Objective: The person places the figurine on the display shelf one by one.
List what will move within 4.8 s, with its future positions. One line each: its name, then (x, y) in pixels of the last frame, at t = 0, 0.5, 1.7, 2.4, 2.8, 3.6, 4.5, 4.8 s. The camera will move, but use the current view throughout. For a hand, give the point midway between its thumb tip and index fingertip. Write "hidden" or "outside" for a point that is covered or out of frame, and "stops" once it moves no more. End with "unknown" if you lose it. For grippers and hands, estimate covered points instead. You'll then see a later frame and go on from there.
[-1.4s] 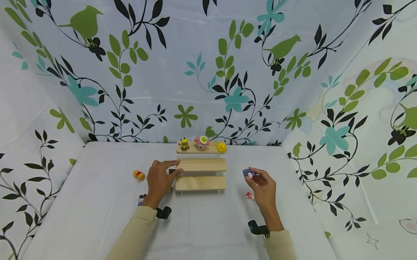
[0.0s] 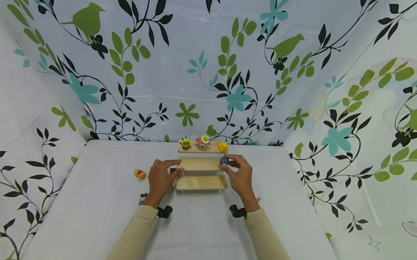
right hand: (220, 159) (218, 161) (218, 162) (234, 167) (244, 173) (251, 191) stops

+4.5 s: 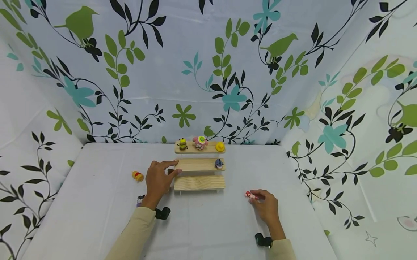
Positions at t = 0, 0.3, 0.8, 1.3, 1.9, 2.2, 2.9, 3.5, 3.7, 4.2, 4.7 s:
pink piglet figurine: (250, 195) (250, 193) (251, 187) (251, 184) (246, 179) (239, 176) (222, 167) (208, 160) (205, 160) (201, 162) (199, 163)
right hand: (246, 195) (246, 193) (246, 187) (246, 183) (239, 178) (234, 173) (220, 164) (204, 159) (201, 158) (196, 160) (194, 160)

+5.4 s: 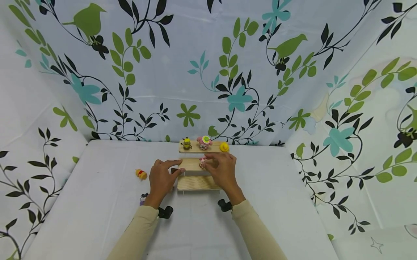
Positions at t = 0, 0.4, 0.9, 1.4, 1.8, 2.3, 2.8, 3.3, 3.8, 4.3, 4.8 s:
left hand: (180, 164) (180, 164) (180, 164) (180, 164) (180, 164) (179, 164) (162, 165) (144, 169) (140, 173) stops
right hand: (200, 159) (213, 157) (224, 163) (223, 166) stops

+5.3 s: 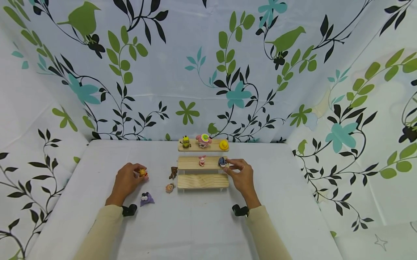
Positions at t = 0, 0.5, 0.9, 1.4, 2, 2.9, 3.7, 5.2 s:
yellow bear figurine in red shirt: (143, 173) (146, 171) (156, 166) (174, 163) (185, 161) stops
left hand: (143, 173) (145, 171) (153, 165) (171, 161) (183, 160) (181, 159) (167, 177) (168, 182)

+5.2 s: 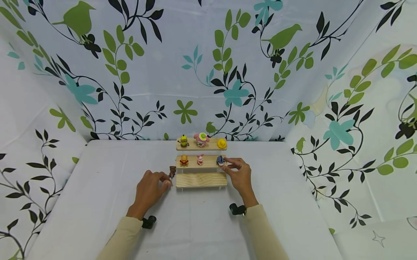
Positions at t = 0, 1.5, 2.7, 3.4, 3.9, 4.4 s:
small beige figurine: (167, 185) (181, 179) stops
left hand: (166, 181) (182, 177) (179, 177) (147, 177) (142, 192) (137, 191)

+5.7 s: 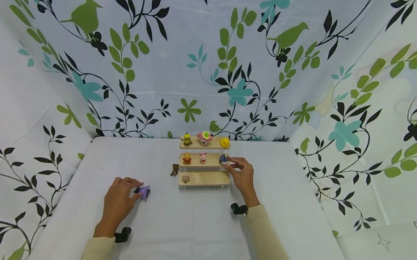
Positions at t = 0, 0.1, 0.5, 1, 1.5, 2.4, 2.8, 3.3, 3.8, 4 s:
purple and black figurine: (143, 191) (143, 191) (141, 191) (136, 190) (138, 185) (161, 172) (175, 170) (192, 173) (200, 175) (202, 175)
left hand: (140, 189) (142, 191) (142, 191) (136, 191) (137, 185) (160, 173) (175, 171) (191, 172) (199, 176) (200, 175)

